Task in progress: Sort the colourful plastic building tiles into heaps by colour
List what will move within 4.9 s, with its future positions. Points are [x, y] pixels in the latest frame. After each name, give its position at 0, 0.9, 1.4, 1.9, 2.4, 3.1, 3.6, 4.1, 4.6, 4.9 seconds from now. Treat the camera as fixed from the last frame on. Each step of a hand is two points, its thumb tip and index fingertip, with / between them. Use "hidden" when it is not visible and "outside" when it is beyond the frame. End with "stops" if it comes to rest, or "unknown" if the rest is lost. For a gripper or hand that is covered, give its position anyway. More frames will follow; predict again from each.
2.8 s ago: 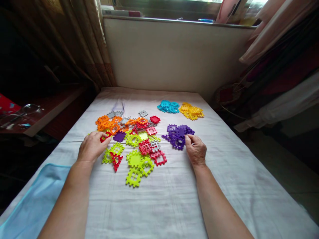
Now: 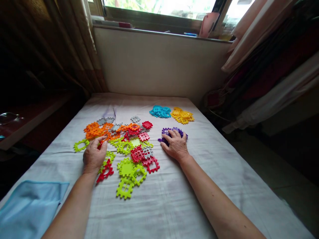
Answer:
heap of purple tiles: [172, 135] [192, 130] [197, 129] [200, 133] stops
heap of mixed-colour tiles: [125, 145] [125, 145] [125, 145] [125, 145] [122, 146] [128, 150] [127, 154] [139, 163] [138, 161] [138, 161]
left hand: [105, 142]/[106, 139] [106, 142]/[106, 140] [106, 142]/[106, 140] [99, 140]/[99, 137] [87, 128]/[84, 126] [117, 130]/[118, 128] [117, 119]/[117, 120] [132, 124]/[132, 124] [112, 133]/[117, 132] [106, 152]/[106, 146]
right hand: [161, 143]/[162, 137] [185, 133]/[186, 129] [190, 130]/[191, 127] [169, 135]/[168, 129] [156, 140]/[156, 136] [155, 139]/[154, 138] [158, 136]/[160, 130] [151, 129]/[153, 124] [169, 131]/[164, 132] [176, 145]/[170, 145]

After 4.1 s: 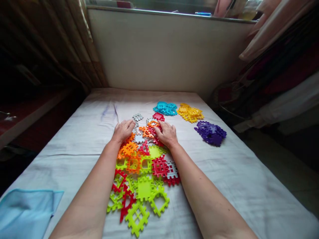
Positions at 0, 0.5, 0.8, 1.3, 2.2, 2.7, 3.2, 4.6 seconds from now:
heap of mixed-colour tiles: [142, 165] [140, 163] [140, 163] [141, 158] stops
green tile with round hole: [159, 202] [159, 202] [159, 202] [164, 197] [165, 193] [188, 158] hidden hidden
solid green square tile: [145, 188] [145, 188] [145, 188] [145, 188] [145, 188] [145, 188] [145, 188] [183, 154]
red triangular tile: [127, 201] [127, 201] [127, 201] [135, 187] hidden hidden hidden hidden
left hand: [134, 123]/[134, 122] [110, 134]/[116, 131] [103, 156]/[104, 148] [143, 200]/[133, 170] [141, 201]/[140, 185] [141, 202]/[139, 184] [141, 202]/[140, 183] [138, 200]/[138, 180]
right hand: [155, 127]/[157, 122] [176, 131]/[169, 132] [185, 149]/[177, 147] [175, 170]/[169, 161] [161, 205]/[160, 189] [184, 158]/[187, 152] [174, 164]/[173, 154] [195, 156]/[187, 153]

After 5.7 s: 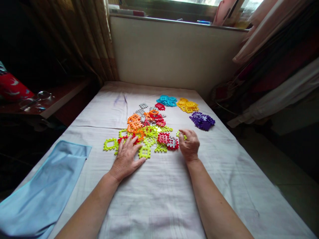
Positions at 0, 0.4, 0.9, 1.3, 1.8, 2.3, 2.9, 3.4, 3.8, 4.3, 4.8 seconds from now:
green four-pane window tile: [145, 153] [145, 153] [145, 154] [176, 132] [185, 134] [185, 135] [185, 135] [185, 135] [185, 135] hidden hidden
red four-pane window tile: [163, 138] [163, 138] [163, 138] [163, 138] [163, 138] [162, 138] [154, 145] [142, 154] stops
green triangular tile: [161, 148] [161, 148] [161, 148] [161, 148] [161, 148] [161, 148] [161, 148] [161, 148] [161, 144] [174, 136] [188, 133]
left hand: [143, 158]/[142, 147] [139, 153]/[140, 144] [121, 141]/[123, 137] stops
right hand: [180, 133]/[177, 131] [148, 159]/[146, 149] [143, 161]/[140, 151] [172, 134]/[176, 127] [184, 134]/[187, 132] [158, 142]/[160, 133] [152, 150]/[152, 140] [161, 151]/[161, 147] [157, 148]/[156, 147] [178, 133]/[177, 132] [193, 128]/[192, 131]

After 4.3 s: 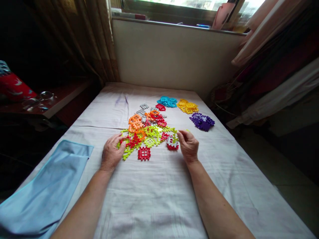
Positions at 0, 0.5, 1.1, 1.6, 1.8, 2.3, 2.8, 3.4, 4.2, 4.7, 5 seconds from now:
grey four-pane window tile: [172, 141] [172, 141] [172, 141] [172, 141] [171, 141] hidden hidden [156, 156] stops
small red tile: [164, 137] [164, 137] [164, 137] [164, 137] [164, 137] [164, 144] [151, 155] hidden hidden hidden hidden
green triangular tile: [175, 136] [188, 133] [187, 135] hidden hidden hidden hidden hidden hidden hidden hidden
green cut-out tile: hidden hidden hidden [156, 141] [156, 141] [156, 141] [156, 141] [158, 142] [183, 133] [186, 134] [187, 134]
right hand: [179, 133]/[178, 132] [193, 129]/[192, 131] [194, 130]/[192, 132] [178, 133]/[176, 131] [165, 139]/[164, 135] [165, 141]/[166, 144] [154, 152]/[154, 155] [164, 146]/[161, 144] [182, 133]/[182, 133] [187, 134]/[186, 134] [170, 136]/[168, 136]

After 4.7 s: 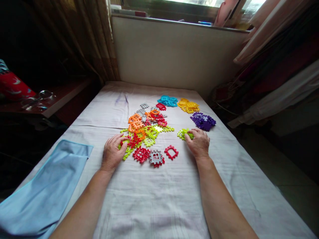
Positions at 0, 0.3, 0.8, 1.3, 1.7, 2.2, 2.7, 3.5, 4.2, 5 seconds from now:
green square tile with opening: [152, 133] [152, 133] [152, 133] [183, 126] [188, 133] [190, 133] [190, 133] hidden hidden hidden
green four-pane window tile: [149, 141] [149, 141] [149, 141] [149, 141] [149, 141] [149, 141] [149, 141] [159, 137] [189, 132] [188, 133]
left hand: [126, 142]/[127, 140] [126, 143]/[128, 140] [126, 142]/[128, 140] [126, 142]/[128, 140] [126, 142]/[127, 140] [126, 142]/[128, 140] [132, 146]/[135, 141] [132, 145]/[131, 138] [130, 145]/[130, 138] [122, 143]/[124, 137]
right hand: [187, 134]/[187, 134] [170, 136]/[168, 136] [153, 139]/[153, 137] [180, 130]/[181, 130] [188, 134]/[189, 135] [170, 132]/[169, 133] [153, 142]/[154, 142] [165, 135]/[164, 136] [195, 130]/[194, 131] [150, 142]/[149, 143]

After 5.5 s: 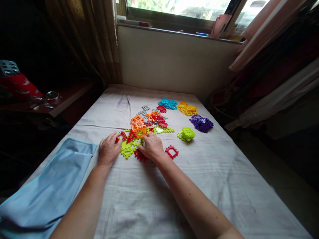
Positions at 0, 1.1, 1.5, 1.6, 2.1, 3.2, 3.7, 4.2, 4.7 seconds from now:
green cut-out tile: [139, 143] [155, 135] [189, 131] [188, 132] stops
solid green square tile: [127, 147] [127, 147] [127, 147] [127, 147] [127, 147] [133, 146] [152, 138] [177, 139] [179, 139]
left hand: [120, 140]/[121, 135] [113, 138]/[115, 134] [114, 139]/[116, 135] [114, 138]/[116, 135] [114, 138]/[115, 134] [119, 138]/[121, 134] stops
right hand: [139, 145]/[142, 143] [159, 138]/[157, 132] [196, 131]/[194, 130] [195, 132]/[193, 131] [190, 136]/[188, 132] [135, 148]/[137, 143] [153, 143]/[156, 138] [175, 143]/[179, 142] [168, 143]/[168, 142]

